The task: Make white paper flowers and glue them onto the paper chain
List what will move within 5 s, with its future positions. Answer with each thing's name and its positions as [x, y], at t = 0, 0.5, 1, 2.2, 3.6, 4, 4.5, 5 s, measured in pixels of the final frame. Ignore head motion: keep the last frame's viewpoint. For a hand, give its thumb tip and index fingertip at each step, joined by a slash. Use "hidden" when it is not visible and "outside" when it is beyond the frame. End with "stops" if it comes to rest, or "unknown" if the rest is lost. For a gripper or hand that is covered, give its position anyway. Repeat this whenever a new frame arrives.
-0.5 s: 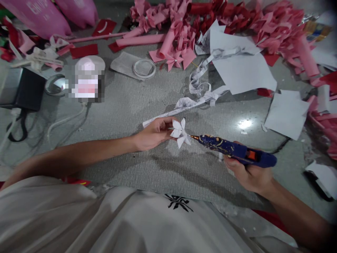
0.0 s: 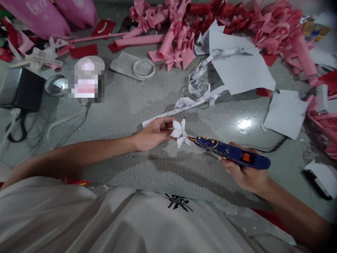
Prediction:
blue hot glue gun: [230, 152] [234, 138] [239, 123] [244, 133] stops
white paper flower: [180, 133] [180, 133] [187, 146] [189, 149] [200, 136] [205, 132] [211, 126] [213, 126]
left hand: [182, 137]/[179, 131] [181, 138]/[179, 131] [185, 151]/[182, 141] [185, 151]/[187, 149] [179, 128]/[181, 123] [163, 102]/[163, 105] [100, 49]/[110, 55] [163, 107]/[164, 101]

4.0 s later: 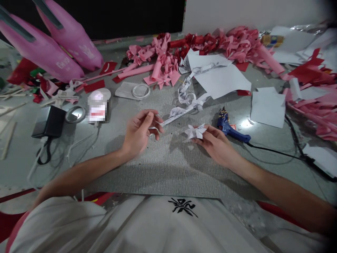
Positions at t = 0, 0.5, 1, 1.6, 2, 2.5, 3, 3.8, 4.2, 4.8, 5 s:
white paper flower: [196, 132] [201, 127] [202, 126] [189, 137] [187, 134] [187, 135] [186, 135] stops
white paper chain with rolled handles: [179, 115] [179, 115] [179, 116] [181, 123] [186, 126] [186, 128] [188, 129] [190, 127] [191, 127] stops
left hand: [156, 113]/[158, 115] [109, 85]/[116, 87] [159, 117]/[160, 113] [169, 124]/[172, 122] [177, 128]/[178, 127] [179, 131]/[182, 131] [182, 132]/[186, 132] [182, 131]/[187, 130] [182, 134]/[187, 133] [181, 133]/[186, 129] [181, 134]/[186, 129]
right hand: [200, 130]/[202, 132] [206, 126]/[207, 126] [204, 128]/[208, 128] [193, 142]/[191, 139] [191, 140]/[188, 139] [191, 139]/[189, 138] [192, 136]/[189, 136] [189, 139]/[186, 133] [187, 140]/[184, 135] [189, 141]/[188, 135] [189, 140]/[187, 135]

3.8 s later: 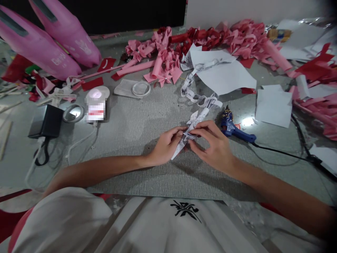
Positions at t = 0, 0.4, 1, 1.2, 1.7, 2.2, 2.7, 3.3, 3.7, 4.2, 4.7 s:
white paper chain with rolled handles: [193, 127] [194, 127] [195, 125] [196, 125] [199, 125] [200, 124] [200, 125] [201, 123] [203, 124] [204, 126] [200, 125]
left hand: [185, 131]/[190, 130] [184, 134]/[190, 133] [184, 133]/[188, 129] [184, 135]/[188, 129] [186, 137]/[191, 131] [184, 131]/[189, 129] [186, 134]/[190, 138] [182, 130]/[187, 127] [184, 132]/[189, 131] stops
right hand: [192, 139]/[189, 134] [189, 141]/[187, 136] [192, 142]/[191, 136] [192, 141]/[190, 136] [192, 139]/[190, 137] [194, 139]/[196, 127] [192, 140]/[195, 122] [198, 137]/[199, 132] [195, 137]/[205, 125] [197, 142]/[198, 135] [195, 145]/[186, 143]

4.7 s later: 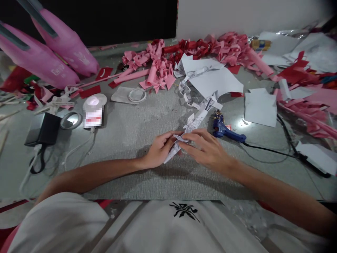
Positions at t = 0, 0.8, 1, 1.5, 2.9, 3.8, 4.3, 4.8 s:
white paper flower: [181, 139] [182, 139] [181, 140] [180, 141] [179, 143] [182, 136] [186, 131] [180, 129]
white paper chain with rolled handles: [192, 126] [192, 127] [193, 127] [194, 127] [191, 126] [189, 125] [197, 118] [191, 115]
left hand: [178, 136]/[184, 134] [179, 138]/[186, 137] [179, 140]/[187, 139] [178, 141]/[185, 141] [177, 140]/[184, 136] [176, 137]/[181, 135] [172, 141]/[180, 132] [164, 125]/[172, 124]
right hand: [188, 146]/[179, 145] [186, 145]/[182, 144] [185, 146]/[181, 145] [187, 145]/[179, 146] [187, 143]/[181, 140] [189, 138]/[187, 131] [193, 120]/[187, 120] [183, 123]/[185, 119]

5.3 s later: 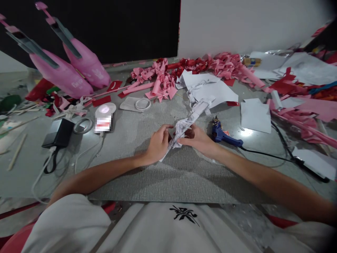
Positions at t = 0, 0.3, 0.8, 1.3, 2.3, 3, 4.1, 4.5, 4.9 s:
white paper flower: [180, 131] [181, 132] [180, 135] [177, 137] [181, 143] [180, 143] [175, 140] [173, 138] [172, 138]
white paper chain with rolled handles: [190, 122] [190, 122] [187, 127] [188, 126] [203, 134] [195, 131] [183, 131] stops
left hand: [167, 130]/[174, 129] [167, 130]/[174, 128] [169, 131]/[175, 130] [168, 132]/[174, 133] [175, 142]/[179, 140] [170, 134]/[176, 133] [167, 132]/[171, 132] [165, 130]/[170, 131] [164, 129]/[169, 130]
right hand: [176, 140]/[179, 129] [176, 138]/[178, 132] [175, 136]/[177, 131] [182, 129]/[182, 130] [184, 153]/[184, 151] [182, 145]/[183, 145] [186, 144]/[178, 140] [186, 143]/[179, 137] [191, 139]/[190, 127]

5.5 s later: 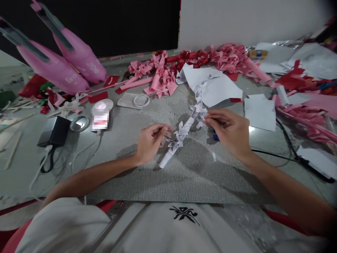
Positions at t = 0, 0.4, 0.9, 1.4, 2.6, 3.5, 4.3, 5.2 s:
white paper flower: [174, 141] [174, 141] [174, 141] [174, 141] [176, 144] [181, 138] [181, 140] [178, 140]
white paper chain with rolled handles: [183, 132] [183, 132] [183, 132] [183, 132] [186, 130] [182, 131] [180, 130] [171, 130]
left hand: [168, 127]/[171, 130] [169, 129]/[172, 132] [174, 136]/[174, 138] [162, 124]/[159, 138] [182, 158]/[175, 141] [177, 140]/[176, 141] [177, 140]/[176, 136] [179, 136]/[177, 135]
right hand: [207, 119]/[207, 113] [198, 130]/[193, 127] [195, 138]/[186, 134] [194, 137]/[186, 133] [194, 134]/[186, 127] [183, 144]/[189, 138] [181, 153]/[186, 145] [181, 144]/[182, 143]

